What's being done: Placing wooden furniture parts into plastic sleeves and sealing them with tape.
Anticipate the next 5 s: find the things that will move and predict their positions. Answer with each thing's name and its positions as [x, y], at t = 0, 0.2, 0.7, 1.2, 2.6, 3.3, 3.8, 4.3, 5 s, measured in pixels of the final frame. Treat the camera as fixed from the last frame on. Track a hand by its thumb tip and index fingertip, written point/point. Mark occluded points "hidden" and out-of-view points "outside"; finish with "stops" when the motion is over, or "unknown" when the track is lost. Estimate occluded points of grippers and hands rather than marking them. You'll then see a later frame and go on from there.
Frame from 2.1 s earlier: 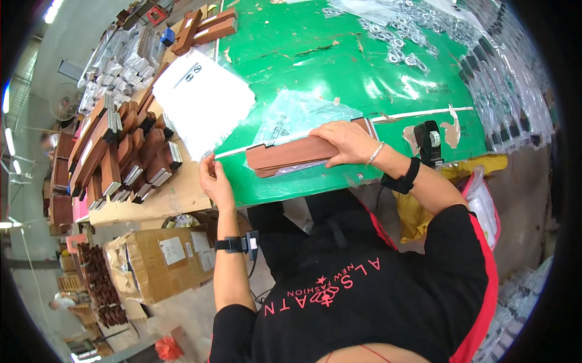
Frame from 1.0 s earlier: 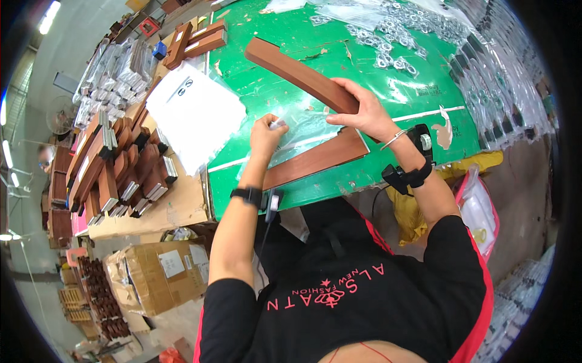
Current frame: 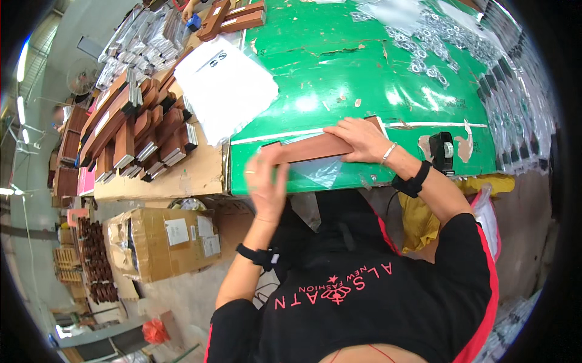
brown wooden furniture leg: [316, 147] [304, 141] [310, 143] [310, 143] [310, 143] [312, 145] [331, 158] [343, 191] [299, 154]
small translucent plastic sheet: [316, 167] [316, 167] [316, 167] [316, 167] [316, 167] [316, 167] [315, 175] [323, 203] hidden
clear printed plastic sleeve: [226, 88] [226, 88] [226, 88] [220, 87] [252, 146] [220, 173] [226, 147] [254, 111] [274, 128]
left hand: [284, 165]/[278, 150] [242, 145]/[225, 129] [235, 111]/[226, 105] [214, 79]/[213, 83] [238, 178]/[243, 174] [202, 214]/[199, 203] [216, 185]/[196, 166] [274, 145]/[260, 118] [345, 172]/[349, 148]
right hand: [345, 160]/[327, 130] [327, 153]/[309, 123] [333, 128]/[327, 103] [341, 123]/[331, 107] [302, 151]/[297, 131] [334, 152]/[332, 128] [346, 168]/[331, 137] [360, 212]/[348, 190] [317, 176]/[310, 163]

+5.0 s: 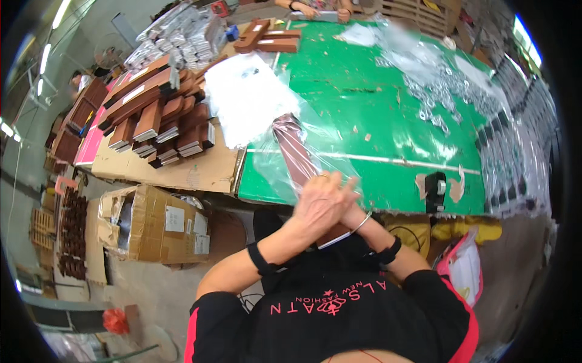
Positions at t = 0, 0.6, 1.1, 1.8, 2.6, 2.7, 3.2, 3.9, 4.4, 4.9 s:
brown wooden furniture leg: [306, 177] [322, 144] [301, 163] [307, 187] [305, 167] [298, 162] [274, 159] [285, 169] [302, 176] [304, 178]
brown wooden furniture leg: hidden hidden hidden hidden hidden hidden hidden [287, 160] [302, 165] [303, 169]
clear printed plastic sleeve: [296, 145] [319, 140] [303, 157] [322, 180] [328, 170] [322, 165] [305, 157] [304, 150] [309, 151] [322, 158]
left hand: [349, 195]/[357, 175] [350, 220]/[362, 203] [345, 243]/[361, 213] [298, 129]/[297, 106] [312, 161]/[307, 148] [308, 157]/[307, 146] [261, 141]/[262, 135] [269, 160]/[272, 143] [251, 185]/[249, 169] [258, 188]/[231, 154]
right hand: [320, 199]/[316, 186] [338, 179]/[330, 171] [305, 184]/[305, 167] [327, 202]/[323, 174] [322, 190]/[322, 161] [320, 190]/[318, 154] [377, 229]/[359, 209] [340, 140]/[339, 135] [326, 114]/[324, 111] [321, 143]/[316, 139]

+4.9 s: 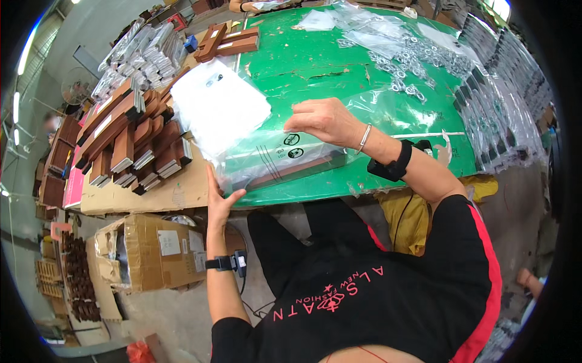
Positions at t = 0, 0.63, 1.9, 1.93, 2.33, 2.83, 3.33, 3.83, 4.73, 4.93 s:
clear printed plastic sleeve: [300, 147] [308, 149] [294, 149] [294, 149] [301, 147] [310, 139] [310, 139] [310, 139] [316, 136] [318, 136]
small packet of metal washers: hidden hidden hidden hidden hidden [411, 95] [399, 107] [378, 128] [348, 121] [338, 125]
left hand: [243, 191]/[209, 162] [249, 180]/[239, 172] [238, 173]/[235, 171] [238, 173]/[235, 172] [239, 157]/[232, 160] [244, 158]/[233, 160] [233, 151]/[218, 151] [346, 115]/[362, 102] [317, 109]/[321, 98] [302, 140]/[303, 133]
right hand: [296, 132]/[290, 129] [401, 117]/[387, 116] [334, 129]/[332, 118] [334, 129]/[331, 119] [331, 126]/[330, 121] [410, 89]/[411, 74] [389, 103]/[394, 107] [376, 122]/[369, 126] [353, 122]/[341, 121] [385, 121]/[372, 122]

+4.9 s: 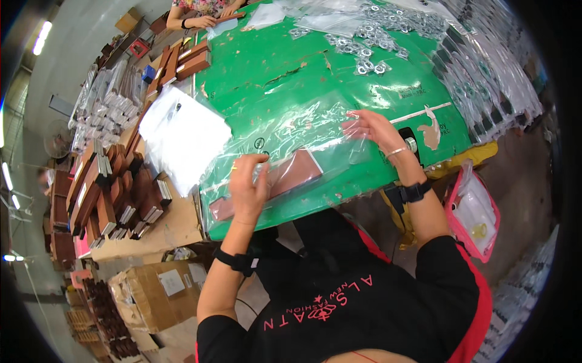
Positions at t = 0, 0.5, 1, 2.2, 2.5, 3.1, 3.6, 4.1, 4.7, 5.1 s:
clear printed plastic sleeve: [282, 154] [278, 161] [283, 163] [283, 163] [284, 161] [277, 165] [261, 170] [253, 180] [250, 173] [256, 174]
small packet of metal washers: [304, 134] [278, 155] [254, 177] stops
left hand: [265, 163]/[264, 155] [301, 153]/[297, 141] [299, 149]/[297, 137] [312, 154]/[298, 130] [321, 155]/[298, 123] [320, 158]/[294, 125] [282, 135]/[272, 119] [297, 179]/[291, 162] [302, 192]/[302, 177] [303, 195]/[302, 180]
right hand: [356, 115]/[343, 117] [352, 148]/[355, 130] [364, 123]/[365, 115] [341, 131]/[358, 115] [344, 132]/[354, 119] [338, 134]/[341, 134] [290, 163]/[295, 160] [285, 159]/[292, 165] [283, 151]/[299, 150] [292, 125]/[286, 115]

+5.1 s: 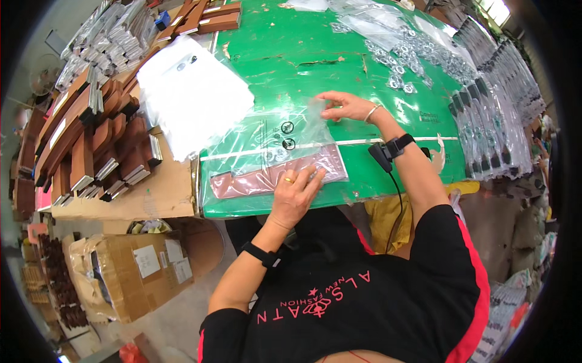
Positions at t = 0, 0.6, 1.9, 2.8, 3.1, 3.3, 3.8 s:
clear printed plastic sleeve: [273, 152] [273, 149] [274, 161] [278, 169] [277, 170] [270, 177] [271, 175]
left hand: [315, 185]/[322, 170] [318, 186]/[320, 170] [308, 176]/[310, 164] [311, 171]/[317, 146] [275, 185]/[279, 180] [268, 210]/[272, 207] [304, 189]/[307, 172]
right hand: [321, 113]/[314, 101] [312, 108]/[322, 114] [334, 153]/[329, 147] [328, 181]/[326, 175] stops

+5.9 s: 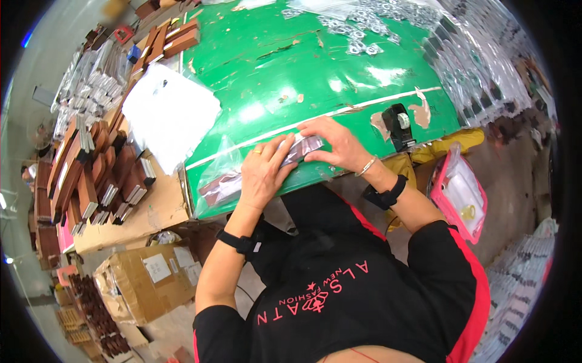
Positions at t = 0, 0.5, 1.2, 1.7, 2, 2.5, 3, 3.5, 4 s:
brown wooden furniture leg: [262, 169] [288, 164] [355, 133] [365, 142] [327, 158] [314, 174] [315, 169] [311, 152] [307, 156]
clear printed plastic sleeve: [260, 167] [285, 162] [347, 132] [355, 141] [319, 155] [307, 171] [308, 166] [306, 151] [303, 155]
piece of clear tape: hidden hidden [405, 143] [397, 144] [380, 153] [360, 146] [359, 149] hidden hidden
left hand: [294, 166]/[292, 137] [312, 159]/[315, 134] [375, 129]/[378, 105] [381, 147]/[391, 124] [348, 156]/[361, 134] [347, 168]/[359, 155] [349, 160]/[356, 146] [342, 148]/[343, 125] [339, 160]/[334, 111]
right hand: [308, 144]/[307, 134] [400, 135]/[416, 123] [408, 147]/[412, 139] [398, 149]/[400, 152] [384, 153]/[385, 154] [362, 146]/[365, 144] [366, 150]/[373, 127] [353, 137]/[367, 113] [349, 152]/[336, 112]

